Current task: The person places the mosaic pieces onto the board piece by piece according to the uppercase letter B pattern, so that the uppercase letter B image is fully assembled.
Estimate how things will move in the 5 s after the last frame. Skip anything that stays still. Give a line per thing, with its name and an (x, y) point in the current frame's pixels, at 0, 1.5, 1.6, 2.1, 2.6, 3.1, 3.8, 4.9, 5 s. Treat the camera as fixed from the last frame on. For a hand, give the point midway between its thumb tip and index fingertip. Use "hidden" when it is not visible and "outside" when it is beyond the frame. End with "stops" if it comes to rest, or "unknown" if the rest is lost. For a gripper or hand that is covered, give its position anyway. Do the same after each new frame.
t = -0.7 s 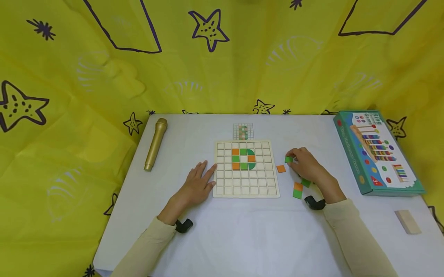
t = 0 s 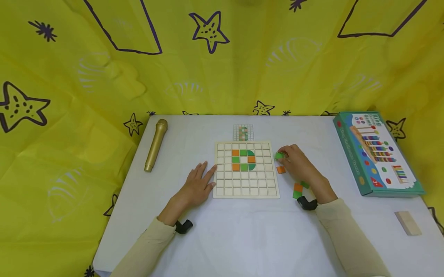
light green square tile: (280, 156) (236, 175) stops
orange square tile: (281, 170) (281, 170) (281, 170) (281, 169) (283, 165) (281, 168) (247, 176) stops
right hand: (282, 156) (240, 178) (243, 178) (287, 166) (288, 167) (284, 168) (249, 178) (271, 170) (282, 169)

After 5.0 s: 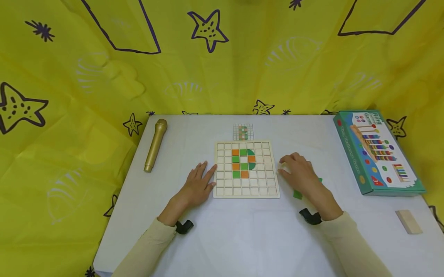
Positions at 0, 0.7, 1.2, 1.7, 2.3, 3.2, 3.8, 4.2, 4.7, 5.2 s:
dark green quarter-circle tile: (301, 172) (298, 168) (295, 167) (292, 167) (286, 169) (254, 175) stops
orange square tile: (309, 175) (309, 175) (309, 175) (309, 175) (309, 175) (309, 175) (309, 175) (309, 175) (308, 174) (299, 169)
right hand: (282, 168) (299, 168) (296, 169) (294, 169) (288, 170) (256, 176) (256, 179) (278, 175) (315, 178) (302, 171)

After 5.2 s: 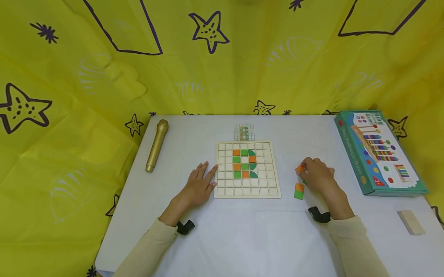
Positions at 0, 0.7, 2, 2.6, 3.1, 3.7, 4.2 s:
orange square tile: (300, 169) (284, 170) (237, 183) stops
right hand: (303, 171) (287, 171) (241, 187) (276, 177) (312, 177) stops

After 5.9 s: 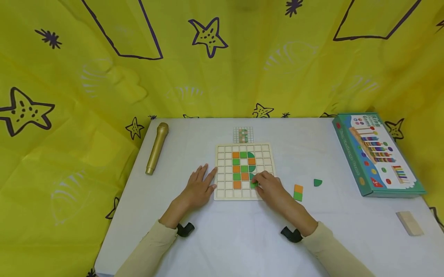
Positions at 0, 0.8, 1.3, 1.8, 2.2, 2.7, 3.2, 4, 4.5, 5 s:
light green square tile: (298, 196) (297, 196) (297, 196) (290, 201) (287, 199) (258, 183) (239, 192) stops
right hand: (257, 188) (283, 187) (304, 199) (293, 203) (291, 200) (262, 184) (243, 196) (245, 195) (288, 182) (296, 189)

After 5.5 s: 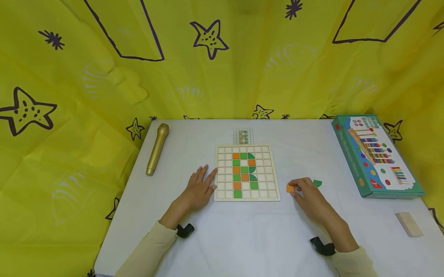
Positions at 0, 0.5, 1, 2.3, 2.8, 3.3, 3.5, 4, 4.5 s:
orange square tile: (291, 189) (283, 186) (253, 191) (247, 194) stops
dark green quarter-circle tile: (318, 183) (318, 183) (318, 183) (318, 183) (318, 183) (318, 182) (313, 182) (286, 187) (257, 193)
right hand: (295, 191) (286, 188) (256, 193) (264, 193) (318, 183) (319, 183) (314, 183) (287, 190) (259, 196)

